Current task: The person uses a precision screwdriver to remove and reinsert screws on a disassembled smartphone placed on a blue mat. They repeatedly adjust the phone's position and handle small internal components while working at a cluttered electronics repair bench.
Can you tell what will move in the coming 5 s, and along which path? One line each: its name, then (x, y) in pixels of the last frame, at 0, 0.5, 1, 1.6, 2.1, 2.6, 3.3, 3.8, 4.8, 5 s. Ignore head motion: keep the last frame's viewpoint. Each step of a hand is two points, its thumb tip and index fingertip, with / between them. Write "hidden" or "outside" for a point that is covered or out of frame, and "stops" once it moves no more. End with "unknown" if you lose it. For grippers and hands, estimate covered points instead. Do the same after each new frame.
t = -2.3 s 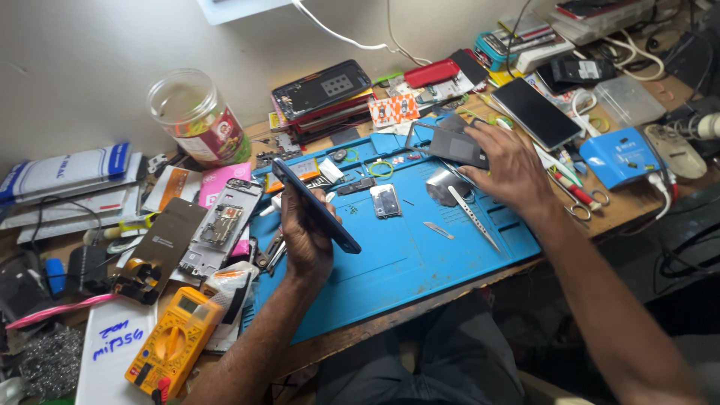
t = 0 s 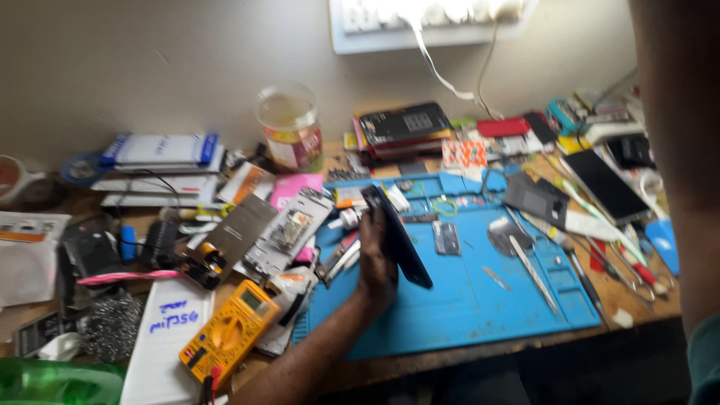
blue smartphone with cracked screen: (397, 236) (353, 212) (338, 216) (338, 224) (330, 225) (341, 231) (267, 208) (303, 226) (410, 237) (431, 245)
dark gray phone midframe: (532, 198) (532, 198) (532, 198) (514, 187) (511, 172) stops
thin dark glossy sheet: (509, 236) (509, 236) (509, 236) (509, 236) (509, 236) (504, 240) (566, 189) (530, 206) stops
left hand: (376, 211)/(386, 211) (325, 195)/(349, 199) (312, 202)/(335, 197) (313, 207)/(337, 200) (304, 208)/(332, 203) (316, 210)/(338, 203) (244, 199)/(283, 199) (294, 201)/(325, 206) (397, 223)/(393, 204) (403, 235)/(403, 217)

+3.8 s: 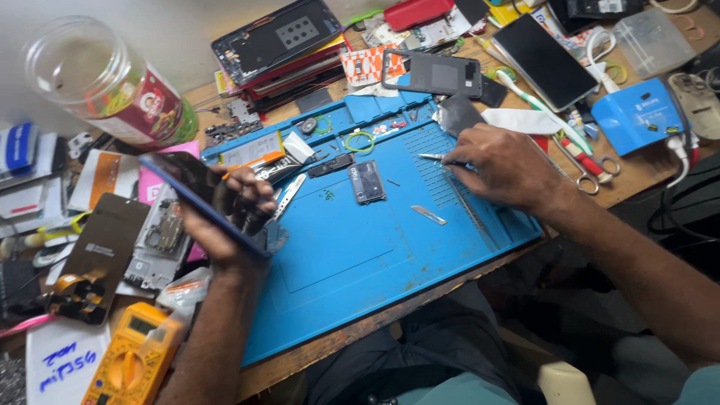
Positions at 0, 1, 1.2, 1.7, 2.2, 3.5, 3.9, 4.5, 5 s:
blue smartphone with cracked screen: (206, 205) (329, 187) (356, 189) (403, 224) (398, 218) (402, 220) (405, 221) (377, 160) (369, 180)
small metal pin tool: hidden hidden (437, 140) (403, 191) (366, 191) hidden hidden hidden hidden
left hand: (181, 179)/(226, 173) (309, 175)/(299, 153) (322, 187)/(316, 166) (366, 216)/(370, 201) (373, 211)/(378, 199) (376, 211)/(379, 198) (378, 210)/(382, 197) (347, 181)/(339, 167) (344, 183)/(367, 164)
right hand: (453, 169)/(453, 160) (436, 135)/(447, 130) (452, 141)/(451, 138) (414, 203)/(409, 191) (381, 194)/(371, 179) (376, 199)/(364, 190) (375, 196)/(364, 187) (440, 182)/(436, 141) (399, 149)/(395, 137)

